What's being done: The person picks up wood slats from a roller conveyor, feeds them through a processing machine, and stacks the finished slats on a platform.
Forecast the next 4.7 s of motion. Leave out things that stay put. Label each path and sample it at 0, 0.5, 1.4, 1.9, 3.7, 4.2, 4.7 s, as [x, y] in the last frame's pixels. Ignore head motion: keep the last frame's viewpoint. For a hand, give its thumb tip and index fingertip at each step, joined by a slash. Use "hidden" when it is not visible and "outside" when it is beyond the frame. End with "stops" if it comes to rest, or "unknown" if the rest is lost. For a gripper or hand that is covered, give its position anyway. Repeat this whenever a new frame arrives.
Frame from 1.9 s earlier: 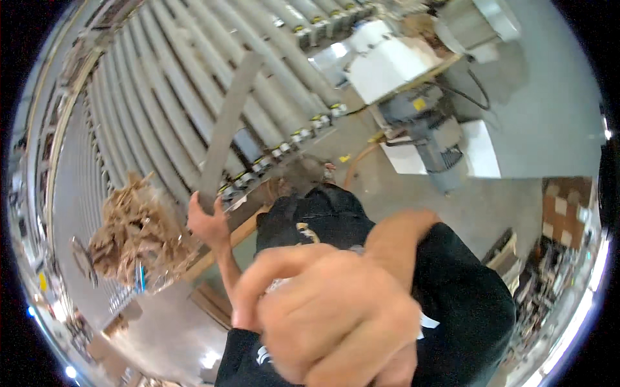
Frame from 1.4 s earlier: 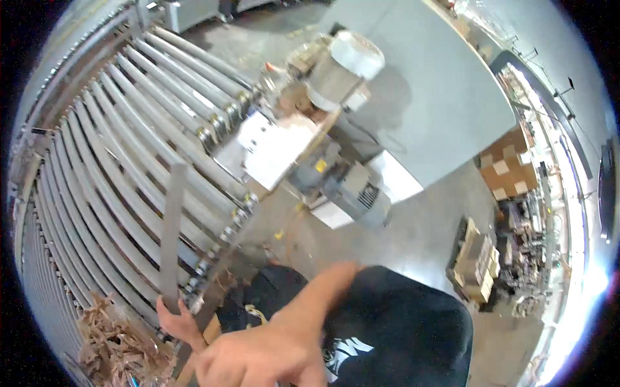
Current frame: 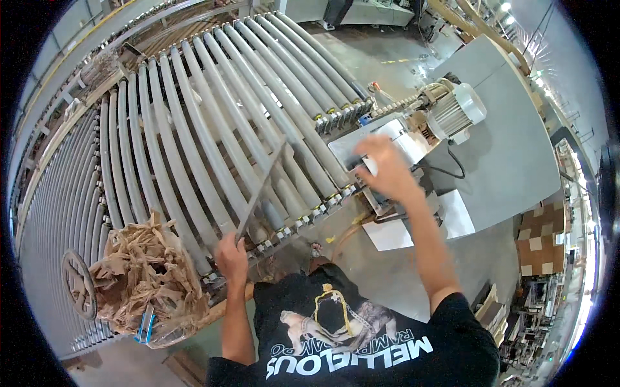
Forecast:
gray-brown wood slat: [262, 189] [224, 188] [226, 197] stops
left hand: [243, 240]/[236, 238] [225, 246]/[216, 240] [156, 269]/[125, 256] [74, 260]/[57, 257] unknown
right hand: [359, 174]/[358, 153] [374, 139]/[377, 125] [375, 135]/[383, 131] [375, 136]/[381, 130] [343, 128]/[351, 127] stops

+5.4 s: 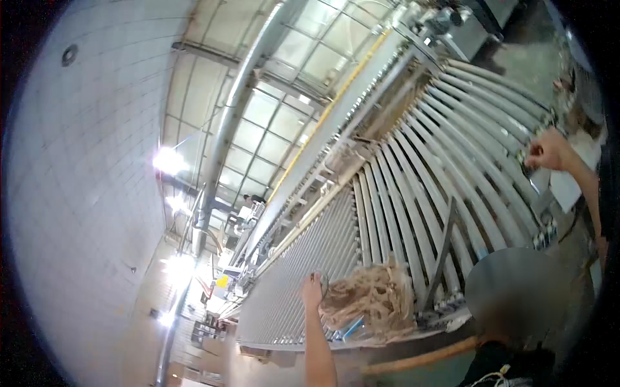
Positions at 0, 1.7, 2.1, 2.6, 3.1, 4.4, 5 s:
gray-brown wood slat: [444, 252] [444, 252] [444, 252] [444, 252] [444, 252] [444, 252] [428, 252]
gray-brown wood slat: hidden [525, 206] [525, 206] [525, 206] [525, 206] [471, 249] [440, 246]
left hand: [315, 277]/[313, 277] [300, 275]/[296, 274] [299, 276]/[294, 275] [300, 275]/[294, 275] [293, 281]/[290, 279] [457, 290]/[452, 285] [432, 288]/[427, 287]
right hand: [525, 164]/[534, 163] [516, 157]/[522, 147] [517, 156]/[522, 148] [521, 152]/[525, 145] [523, 159]/[527, 140] [527, 161]/[533, 152] [528, 161]/[534, 152]

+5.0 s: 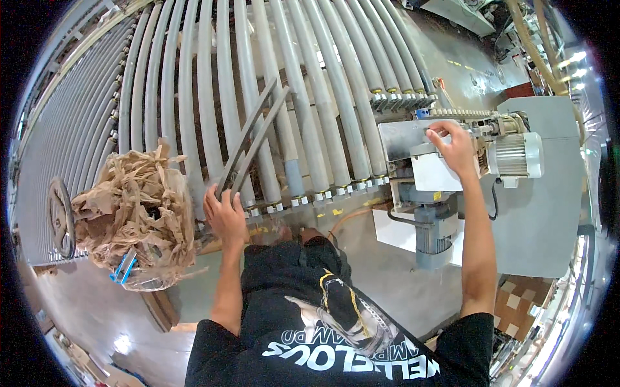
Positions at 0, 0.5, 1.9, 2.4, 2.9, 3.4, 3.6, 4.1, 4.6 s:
gray-brown wood slat: [258, 143] [249, 145] [243, 152] [243, 152] [243, 152] [243, 151] [244, 149] [242, 156] [242, 156]
gray-brown wood slat: hidden hidden [398, 157] [339, 153] [281, 139] [251, 152] [250, 151] [248, 159] [248, 159]
left hand: [236, 195]/[229, 192] [235, 188]/[227, 185] [374, 171]/[373, 151] [299, 189]/[291, 180] [254, 194]/[247, 194] [236, 198]/[224, 200] [234, 196]/[219, 192] [255, 190]/[241, 185] [294, 199]/[279, 196]

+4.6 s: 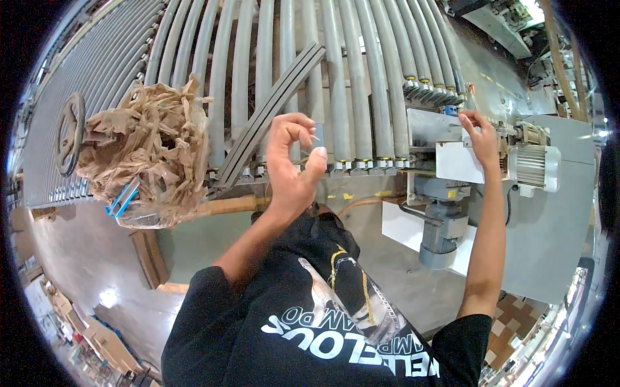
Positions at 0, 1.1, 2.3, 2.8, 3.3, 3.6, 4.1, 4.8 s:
gray-brown wood slat: [262, 110] [262, 110] [262, 110] [262, 110] [273, 95] [273, 93] [274, 102] [274, 102]
gray-brown wood slat: [266, 113] [266, 113] [266, 113] [266, 113] [277, 98] [277, 95] [276, 105] [276, 105]
gray-brown wood slat: [272, 117] [272, 117] [272, 117] [272, 117] [281, 101] [281, 98] [283, 108] [283, 108]
gray-brown wood slat: hidden hidden [432, 137] [432, 137] [432, 137] [432, 137] [432, 137] [376, 120]
left hand: [320, 149]/[305, 144] outside/[422, 338] [312, 125]/[313, 148] [291, 115]/[279, 116] [266, 129]/[247, 118] [264, 128]/[243, 116] [339, 132]/[326, 110] [321, 158]/[312, 147]

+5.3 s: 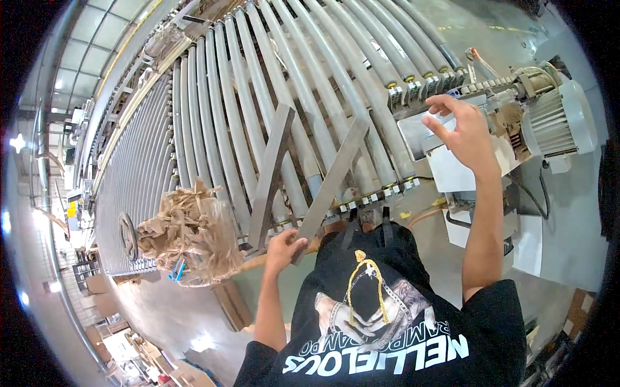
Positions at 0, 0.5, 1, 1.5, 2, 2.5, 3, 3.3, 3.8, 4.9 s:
gray-brown wood slat: [331, 184] [295, 172] [278, 174] [270, 178] [270, 178] [270, 178] [270, 178] [270, 175] stops
gray-brown wood slat: hidden [406, 159] [406, 159] [406, 159] [407, 159] [339, 175] [280, 177] [278, 176] stops
left hand: [303, 239]/[297, 235] [278, 230]/[269, 229] [267, 226]/[255, 224] [280, 206]/[250, 196] [406, 169]/[402, 144] [314, 229]/[310, 221] [271, 232]/[262, 230] [271, 230]/[262, 232] [268, 224]/[242, 219] [272, 223]/[243, 218]
right hand: [424, 119]/[432, 104] [424, 115]/[431, 101] [423, 117]/[429, 104] [422, 117]/[428, 100] [420, 113]/[426, 98] [418, 122]/[425, 109] [421, 119]/[427, 106] [422, 118]/[426, 103] [423, 119]/[427, 104] [430, 156]/[438, 131]

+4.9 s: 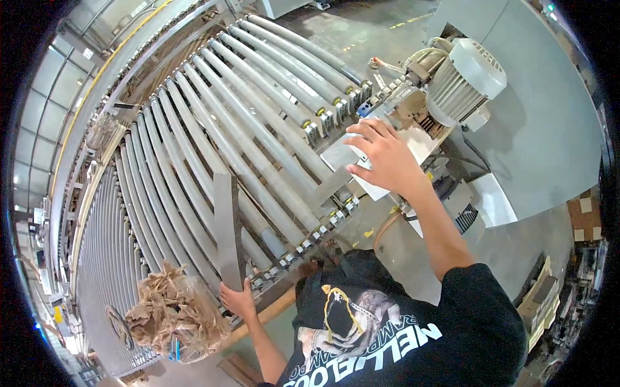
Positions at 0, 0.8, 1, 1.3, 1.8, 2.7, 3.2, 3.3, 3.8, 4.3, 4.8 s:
gray-brown wood slat: [334, 184] [338, 184] [317, 201] [264, 228] [241, 238] [242, 231] [244, 226] [244, 225] [248, 228] [240, 241] [240, 241]
left hand: [248, 281]/[220, 284] [327, 203]/[319, 182] [294, 239]/[285, 222] [265, 285]/[257, 278] [252, 287]/[245, 289] [254, 270]/[224, 275] [255, 268]/[224, 271] [255, 268]/[224, 271] [256, 266]/[225, 269] [252, 252]/[224, 251] [336, 196]/[321, 180]
right hand: [353, 168]/[352, 145] [345, 164]/[344, 144] [350, 168]/[346, 145] [358, 177]/[354, 146] [357, 175]/[351, 148] [364, 168]/[358, 141] [366, 163]/[361, 137] [366, 162]/[362, 137] [368, 166]/[364, 139] [352, 164]/[352, 140] [348, 165]/[345, 143]

